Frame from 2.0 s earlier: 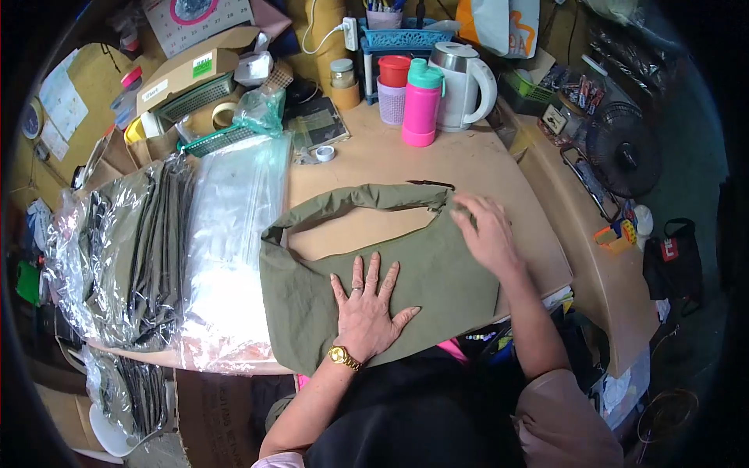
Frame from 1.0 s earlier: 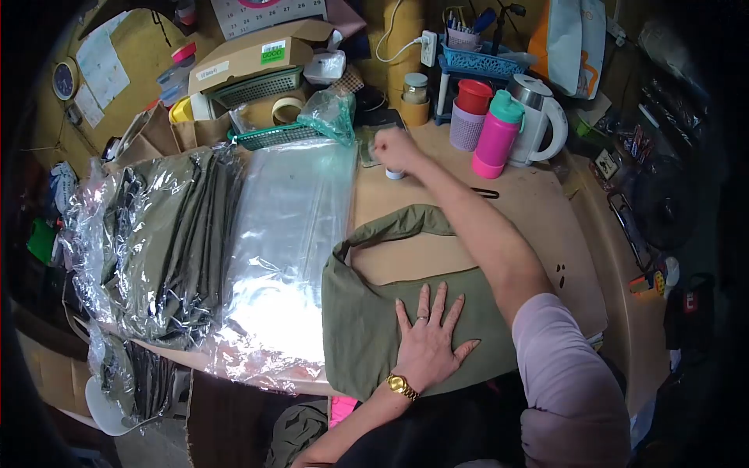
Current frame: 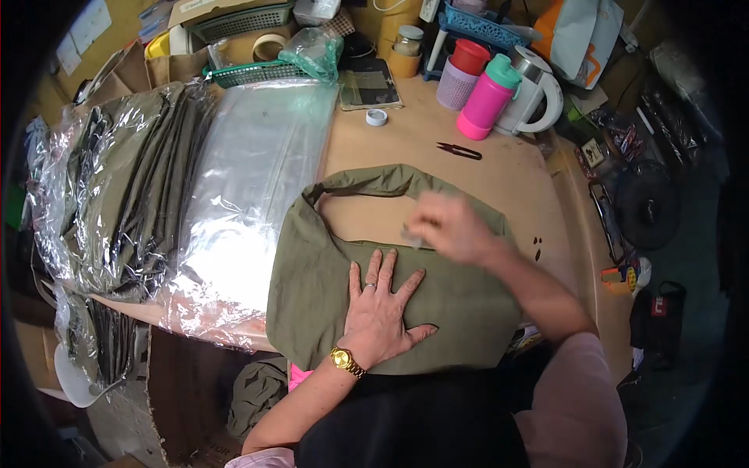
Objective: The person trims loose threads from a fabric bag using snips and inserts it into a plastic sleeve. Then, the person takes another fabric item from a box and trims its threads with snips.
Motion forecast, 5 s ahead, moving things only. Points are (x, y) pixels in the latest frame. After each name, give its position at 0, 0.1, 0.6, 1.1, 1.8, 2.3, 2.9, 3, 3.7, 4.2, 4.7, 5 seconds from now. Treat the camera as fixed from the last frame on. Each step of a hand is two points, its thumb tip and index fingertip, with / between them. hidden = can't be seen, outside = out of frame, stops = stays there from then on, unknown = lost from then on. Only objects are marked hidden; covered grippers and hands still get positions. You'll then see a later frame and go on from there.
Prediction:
small grey cloth scrap: (412, 236) (416, 261) (415, 259) (402, 257) (413, 259) (389, 248) (395, 251) (378, 244) (424, 226) (417, 234) (403, 250) (401, 224)
left hand: (433, 323)/(419, 266) (433, 326)/(418, 268) (433, 323)/(416, 267) (433, 324)/(416, 268) (433, 320)/(412, 262) (431, 317)/(408, 261) (430, 313)/(404, 258) unknown
right hand: (416, 229)/(413, 228) (425, 265)/(418, 261) (426, 261)/(425, 258) (415, 258)/(410, 256) (424, 252)/(421, 250) (404, 249)/(401, 247) (404, 247)/(400, 247) (392, 241)/(389, 242) (432, 224)/(433, 217) (429, 227)/(425, 224) (408, 237)/(407, 241) (400, 214)/(397, 212)

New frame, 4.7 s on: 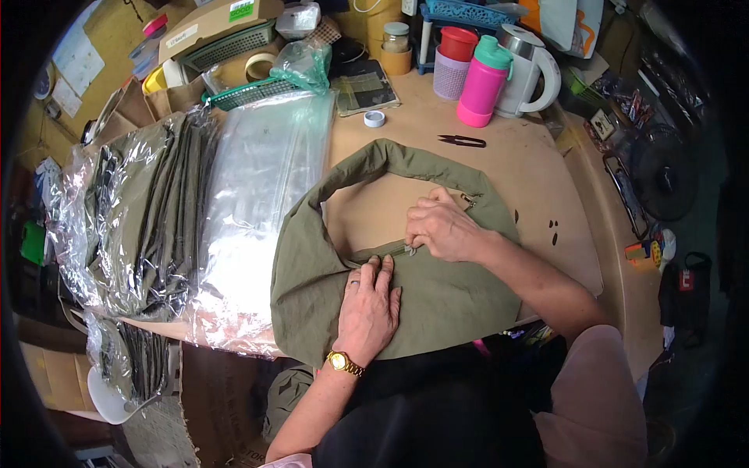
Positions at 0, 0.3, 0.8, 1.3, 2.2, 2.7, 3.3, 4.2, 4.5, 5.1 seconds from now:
olive green fabric bag: (396, 267) (402, 268) (402, 268) (402, 268) (402, 268) (402, 268) (402, 268) (402, 268) (402, 268) (418, 284)
small grey cloth scrap: (411, 248) (404, 223) (399, 236) (395, 249) (441, 223) (538, 146) (415, 247) (437, 180) (424, 156) (402, 160)
black thread snips: (462, 142) (462, 142) (462, 142) (462, 142) (462, 142) (462, 142) (462, 142) (462, 142) (430, 136) (418, 155)
right hand: (414, 235)/(413, 239) (402, 213)/(399, 212) (370, 111)/(371, 108) (406, 241)/(404, 243) (444, 212)/(442, 210) (532, 143)/(534, 138) (424, 239)/(425, 239) (441, 174)/(440, 170) (429, 148)/(436, 143) (493, 283)/(501, 248)

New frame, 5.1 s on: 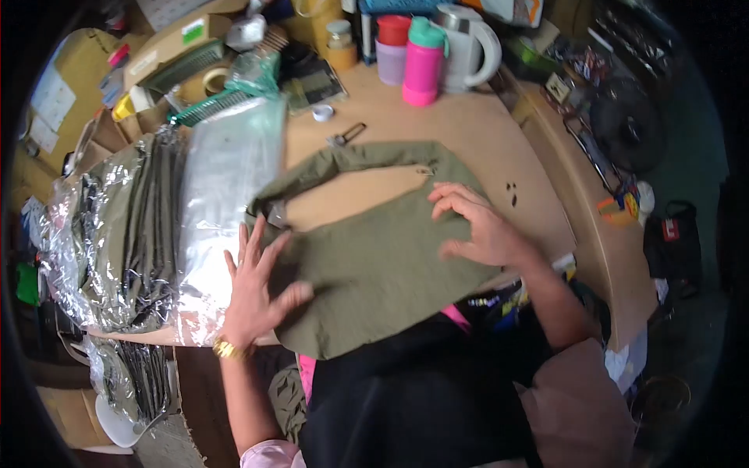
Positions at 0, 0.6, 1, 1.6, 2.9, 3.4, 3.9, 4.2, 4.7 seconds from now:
olive green fabric bag: (374, 257) (380, 232) (379, 219) (386, 201) stops
left hand: (311, 288)/(286, 235) (286, 319)/(291, 305) (273, 320)/(264, 287) (214, 293)/(205, 265) (203, 263)/(193, 250) (198, 259)/(185, 240) (192, 249)/(191, 243) (190, 255)/(188, 248) (170, 275)/(168, 267)
right hand: (441, 244)/(443, 209) (490, 257)/(490, 256) (411, 282)/(396, 240) (196, 272)/(195, 265) (225, 294)/(207, 255) (227, 280)/(214, 254) (223, 324)/(209, 290) (208, 276)/(198, 245) (180, 247)/(190, 223)

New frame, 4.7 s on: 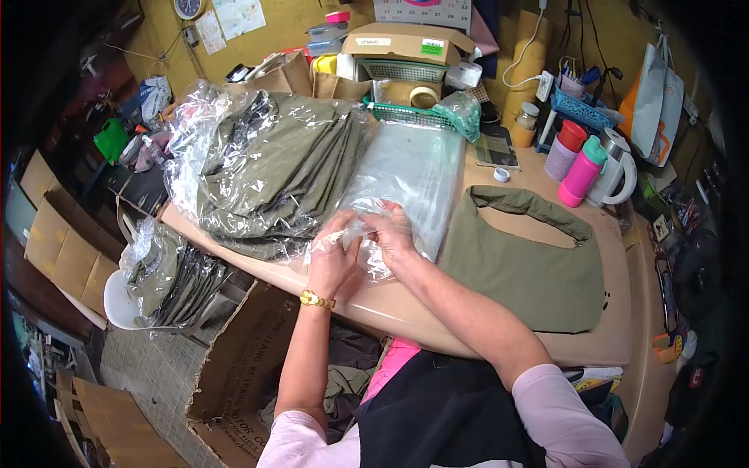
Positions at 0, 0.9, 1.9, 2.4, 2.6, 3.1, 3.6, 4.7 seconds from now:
clear plastic sleeve: (391, 202) (390, 206) (388, 208) (235, 307) (193, 375) (384, 285) (507, 326) (498, 343)
left hand: (354, 224)/(355, 217) (337, 231)/(340, 225) (321, 270)/(319, 250) (96, 384)/(74, 369) unknown
right hand: (364, 209)/(377, 196) (366, 211)/(370, 209) (341, 256)/(332, 236) (348, 248)/(338, 233) (332, 270)/(322, 261) (496, 249)/(483, 254) (594, 273)/(591, 279) (509, 290)/(519, 300)

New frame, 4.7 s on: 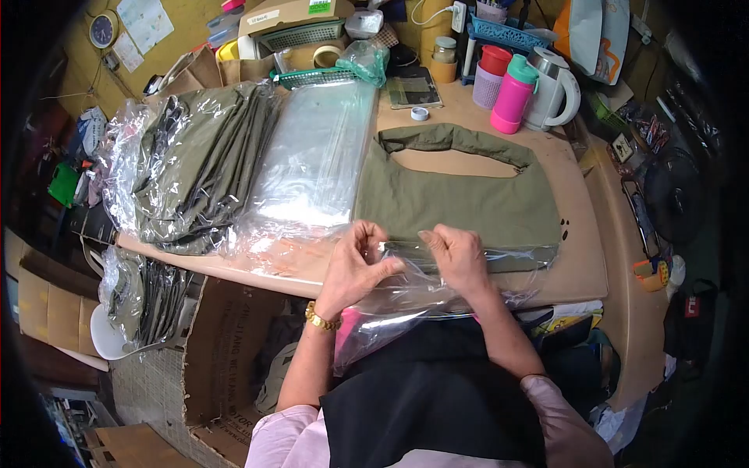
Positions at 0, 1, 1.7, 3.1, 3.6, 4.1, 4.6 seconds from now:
clear plastic sleeve: (424, 295) (416, 305) (417, 307) (421, 310) (410, 314) stops
left hand: (389, 234)/(382, 251) (392, 244)/(392, 251) (386, 237)/(387, 247) (389, 245)/(382, 227) (398, 249)/(391, 257) (393, 246)/(393, 242) (397, 242)/(393, 250)
right hand: (419, 235)/(438, 244) (414, 240)/(421, 246) (418, 240)/(426, 253) (419, 259)/(431, 255) (421, 247)/(427, 248) (416, 261)/(423, 245) (416, 260)/(429, 261)

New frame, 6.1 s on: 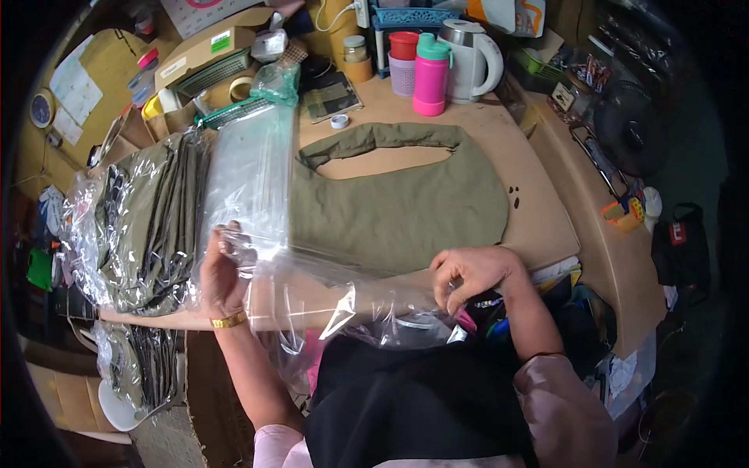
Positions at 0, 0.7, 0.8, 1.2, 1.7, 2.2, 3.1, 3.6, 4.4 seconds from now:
clear plastic sleeve: (339, 310) (334, 291) (376, 267) (386, 276) (339, 296) (359, 274) (350, 263) (323, 295) (255, 200)
left hand: (219, 230)/(233, 230) (220, 257)/(238, 250) (278, 291)/(288, 277) (271, 276)/(282, 271) (226, 248)/(240, 241) (242, 289)/(253, 279) (227, 277)/(245, 276) (195, 273)/(221, 264) (312, 262)/(280, 246)
right hand: (447, 292)/(453, 287) (469, 225)/(462, 235) (510, 165)/(490, 183) (505, 183)/(483, 198) (437, 274)/(444, 274) (476, 195)/(458, 220) (480, 221)/(469, 240) (457, 288)/(456, 286) (440, 274)/(446, 231)

